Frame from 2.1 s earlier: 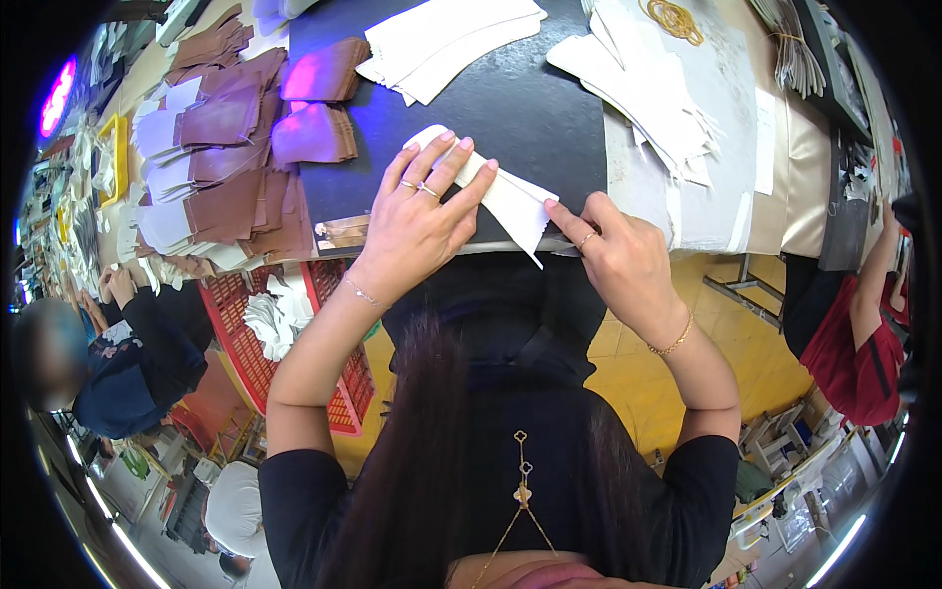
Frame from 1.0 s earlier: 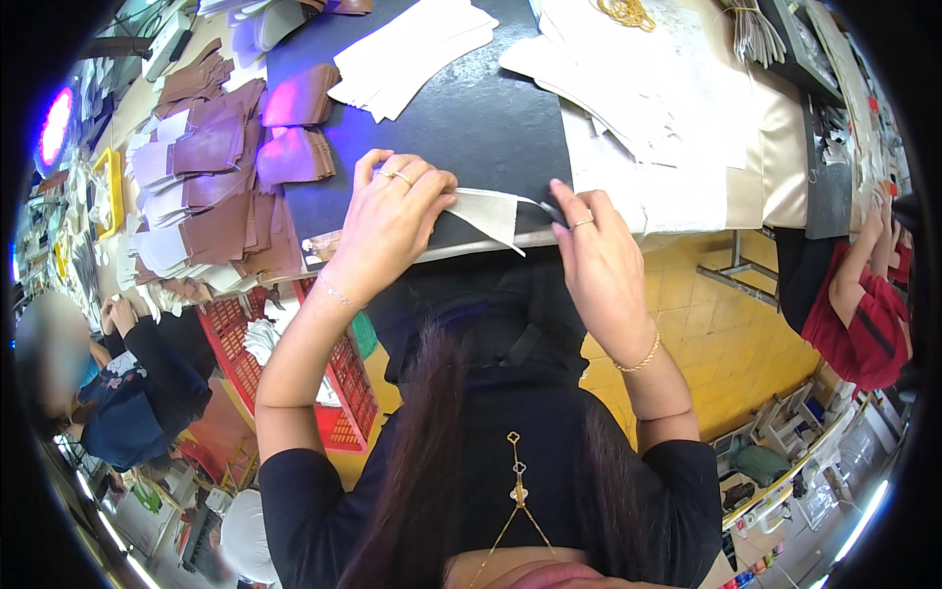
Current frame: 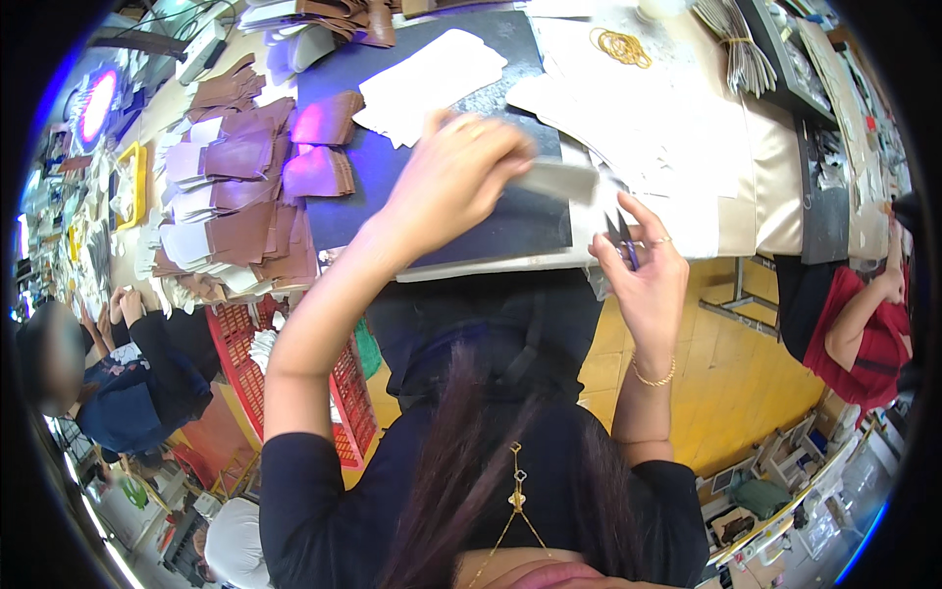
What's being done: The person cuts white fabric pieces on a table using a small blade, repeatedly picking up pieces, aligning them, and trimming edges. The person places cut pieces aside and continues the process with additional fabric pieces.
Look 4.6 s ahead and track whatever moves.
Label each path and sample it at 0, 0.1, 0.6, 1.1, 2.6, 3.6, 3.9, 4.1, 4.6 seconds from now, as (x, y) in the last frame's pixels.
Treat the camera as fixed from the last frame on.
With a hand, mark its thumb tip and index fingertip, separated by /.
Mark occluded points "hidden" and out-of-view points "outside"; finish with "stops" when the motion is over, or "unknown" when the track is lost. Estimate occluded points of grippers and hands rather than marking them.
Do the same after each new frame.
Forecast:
small dark thread snips: (626, 244) (631, 255) (623, 249) (643, 241) (586, 224) (547, 229) (527, 235) (518, 241) (580, 259)
white curved fabric piece: (539, 174) (589, 129) (583, 114) (583, 114) (583, 114) hidden hidden hidden hidden
white curved fabric piece: hidden hidden (437, 73) (441, 103) (458, 217) (475, 204) (459, 210) stops
stack of white fabric pieces: (428, 84) (428, 84) (440, 84) (446, 105) (437, 125) stops
left hand: (519, 165)/(518, 156) (559, 104)/(564, 85) (428, 85)/(413, 67) (412, 109)/(405, 97) (450, 221)/(454, 201) (463, 209)/(471, 167) (491, 231)/(497, 230) (483, 237)/(481, 249) (460, 216)/(447, 232)
right hand: (598, 238)/(618, 194) (601, 255)/(623, 202) (594, 254)/(603, 203) (611, 238)/(632, 190) (559, 234)/(566, 177) (521, 238)/(524, 183) (497, 248)/(514, 147) (497, 263)/(494, 165) (526, 245)/(545, 212)

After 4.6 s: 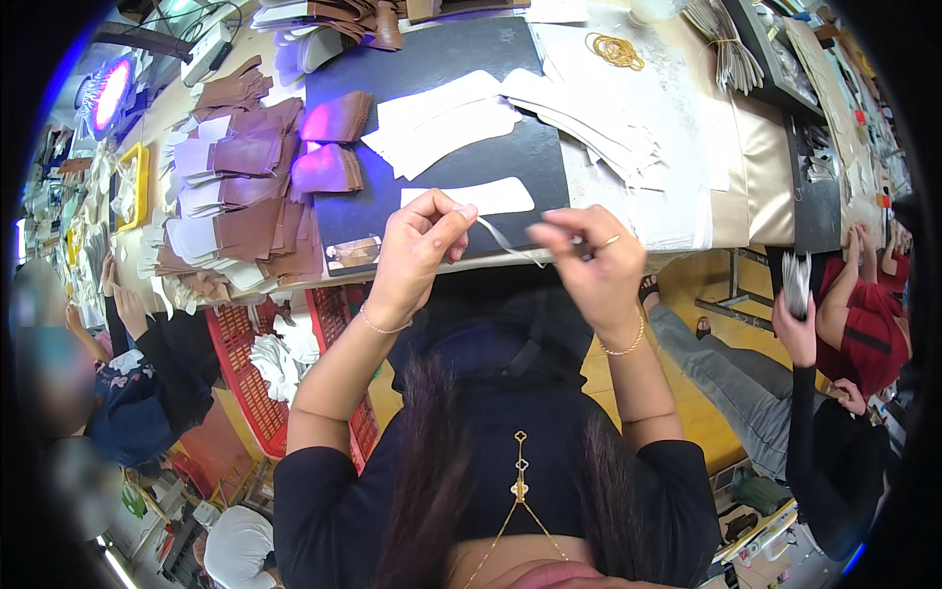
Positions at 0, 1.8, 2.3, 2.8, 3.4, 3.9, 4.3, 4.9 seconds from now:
small dark thread snips: (583, 247) hidden (471, 207) (510, 219) (514, 210) (512, 206) (505, 202) (578, 203)
white curved fabric piece: (467, 200) (446, 230) (437, 228) (462, 226) (465, 228) (463, 229) (467, 231) (477, 228)
thin white tape strip: (500, 239) hidden hidden (471, 215) (470, 213) (474, 214) (478, 214) (539, 211)
left hand: (468, 209)/(454, 225) (428, 257)/(422, 241) (414, 243)/(407, 209) (431, 237)/(425, 200) (438, 248)/(447, 210) (464, 252)/(479, 214) (472, 259)/(480, 214) (478, 260)/(494, 217)
right hand: (530, 235)/(549, 204) (468, 216)/(479, 215) (463, 211)/(472, 208) (486, 219)/(498, 223) (494, 213)/(515, 215) (496, 213)/(516, 211) (494, 213)/(515, 211) (552, 208)/(579, 214)

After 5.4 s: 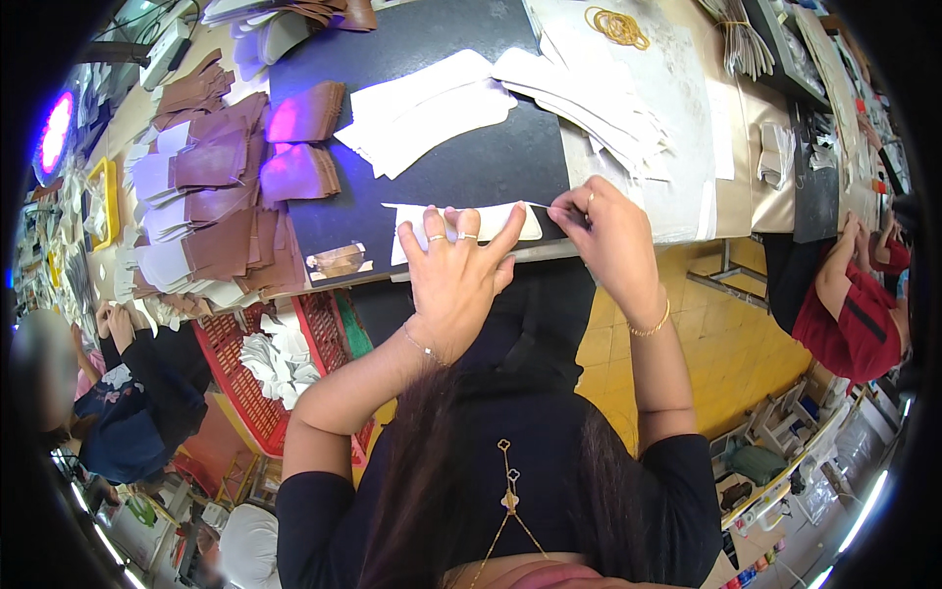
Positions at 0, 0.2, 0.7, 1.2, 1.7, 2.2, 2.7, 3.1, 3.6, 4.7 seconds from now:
small dark thread snips: (578, 219) (560, 271) (566, 273) (554, 276) (550, 279) (581, 224) (542, 237) (525, 269) (513, 278) (555, 175)
white curved fabric piece: (465, 228) (466, 226) (466, 225) (465, 225) (460, 230) (478, 255) (492, 250) stops
thin white tape strip: (536, 205) (534, 215) (534, 218) (531, 217) (537, 212) (543, 207) (507, 207) (501, 229) (494, 214) (514, 189)
left hand: (500, 258)/(521, 207) (498, 259)/(521, 207) (494, 258)/(520, 205) (494, 257)/(520, 204) (494, 251)/(522, 221) (477, 238)/(507, 206) (471, 244)/(480, 210) (463, 244)/(479, 211) (466, 243)/(487, 211) (477, 252)/(493, 214)
right hand: (556, 215)/(563, 206) (560, 256)/(544, 226) (548, 260)/(541, 224) (548, 263)/(537, 225) (563, 262)/(534, 220) (560, 223)/(556, 194) (527, 234)/(521, 209) (506, 264)/(504, 226) (503, 274)/(497, 224) (550, 175)/(559, 163)

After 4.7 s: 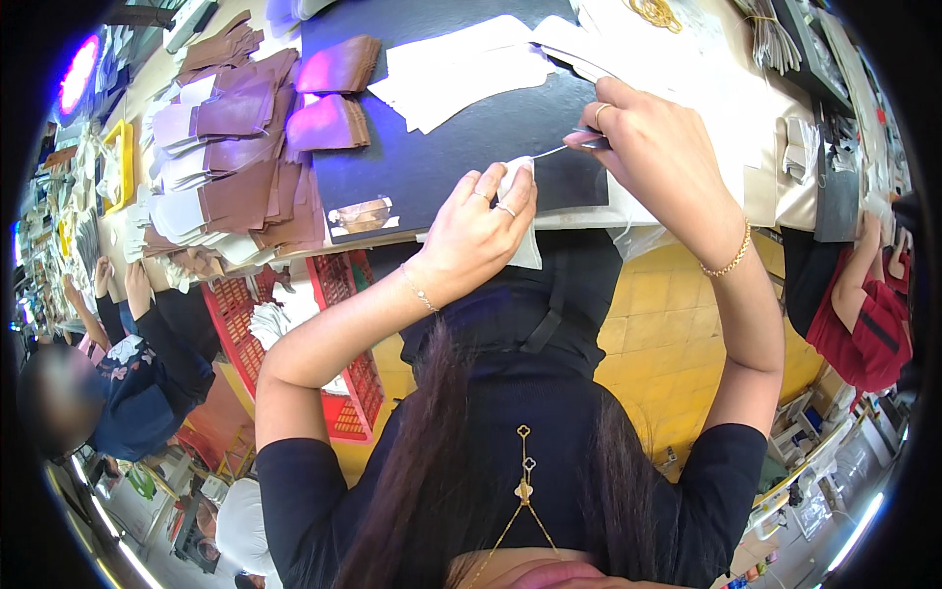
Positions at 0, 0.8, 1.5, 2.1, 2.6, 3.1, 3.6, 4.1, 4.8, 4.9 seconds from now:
small dark thread snips: (592, 140) (618, 136) (614, 218) (520, 276) (515, 274) (518, 240) (544, 255) (568, 269) (561, 250) (560, 250)
white curved fabric piece: (521, 216) (521, 218) (519, 219) (509, 213) (507, 213) (490, 192) (488, 186) (499, 197) (472, 184) (470, 182)
thin white tape strip: (549, 153) (555, 150) (559, 176) (529, 201) (527, 200) (496, 167) (491, 158) (527, 200) (519, 192) (520, 192)
left hand: (507, 217)/(525, 178) (511, 215)/(527, 186) (503, 217)/(525, 185) (493, 212)/(516, 183) (480, 206)/(522, 171) (448, 180)/(477, 139) (460, 198)/(497, 170) (473, 216)/(502, 182) (474, 220)/(492, 183) (479, 225)/(497, 186)
right hand: (587, 139)/(596, 128) (577, 139)/(608, 132) (588, 202)/(596, 191) (535, 264)/(530, 216) (531, 261)/(531, 214) (533, 227)/(509, 180) (540, 226)/(511, 180) (574, 257)/(549, 222) (565, 236)/(545, 206) (567, 238)/(544, 208)

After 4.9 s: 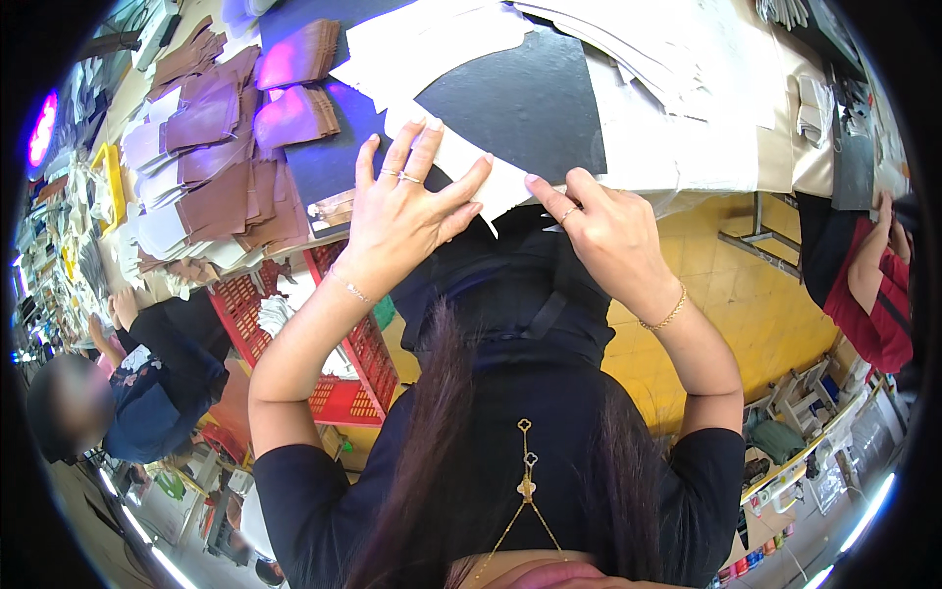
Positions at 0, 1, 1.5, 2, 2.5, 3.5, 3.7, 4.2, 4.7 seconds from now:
small dark thread snips: (558, 225) (561, 205) (568, 202) (646, 196) (596, 182) (545, 174) (667, 148) (559, 153) (472, 166)
white curved fabric piece: (458, 158) (469, 201) (473, 201) (615, 67) (602, 31) (602, 31) (602, 31) (602, 31) hidden
white curved fabric piece: hidden hidden hidden hidden (420, 42) (471, 158) (471, 158) (471, 158) (451, 178)
thin white tape strip: (509, 165) (543, 182) hidden hidden hidden hidden (471, 143) (491, 158) (417, 145)
left hand: (469, 203)/(485, 160) (474, 221)/(460, 191) (473, 225)/(458, 193) (613, 58)/(604, 7) (415, 72)/(395, 53) (535, 213)/(533, 191) (516, 155)/(550, 161) (532, 192)/(531, 168) (435, 211)/(437, 181)
right hand: (565, 212)/(537, 180) (551, 212)/(560, 164) (556, 198)/(559, 154) (622, 193)/(635, 157) (581, 192)/(591, 144) (528, 197)/(517, 113) (588, 144)/(600, 83) (503, 182)/(503, 155) (468, 157)/(432, 138)

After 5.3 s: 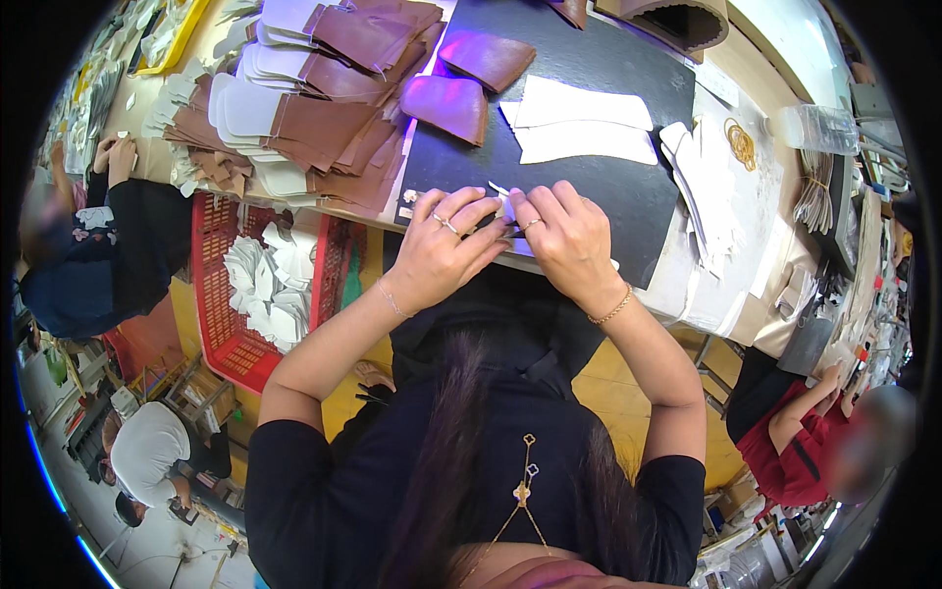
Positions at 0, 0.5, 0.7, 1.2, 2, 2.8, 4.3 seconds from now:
small dark thread snips: (515, 233) (511, 232) (549, 270) (551, 274) (609, 307) (634, 308) (624, 208)
white curved fabric piece: (512, 228) (513, 229) (526, 236) (531, 236) (551, 246) (541, 249) (586, 264)
thin white tape strip: (499, 188) (500, 189) (519, 204) (528, 212) (573, 248) (618, 276) (595, 196)
left hand: (497, 244)/(499, 223) (494, 244)/(496, 220) (493, 242)/(498, 212) (489, 240)/(515, 205) (511, 264)/(547, 235) (562, 299)/(596, 268) (579, 205)/(578, 185)
right hand: (525, 218)/(515, 193) (529, 226)/(522, 203) (557, 253)/(541, 219) (563, 258)/(552, 224) (616, 292)/(606, 265) (619, 298)/(637, 276) (610, 204)/(619, 197)

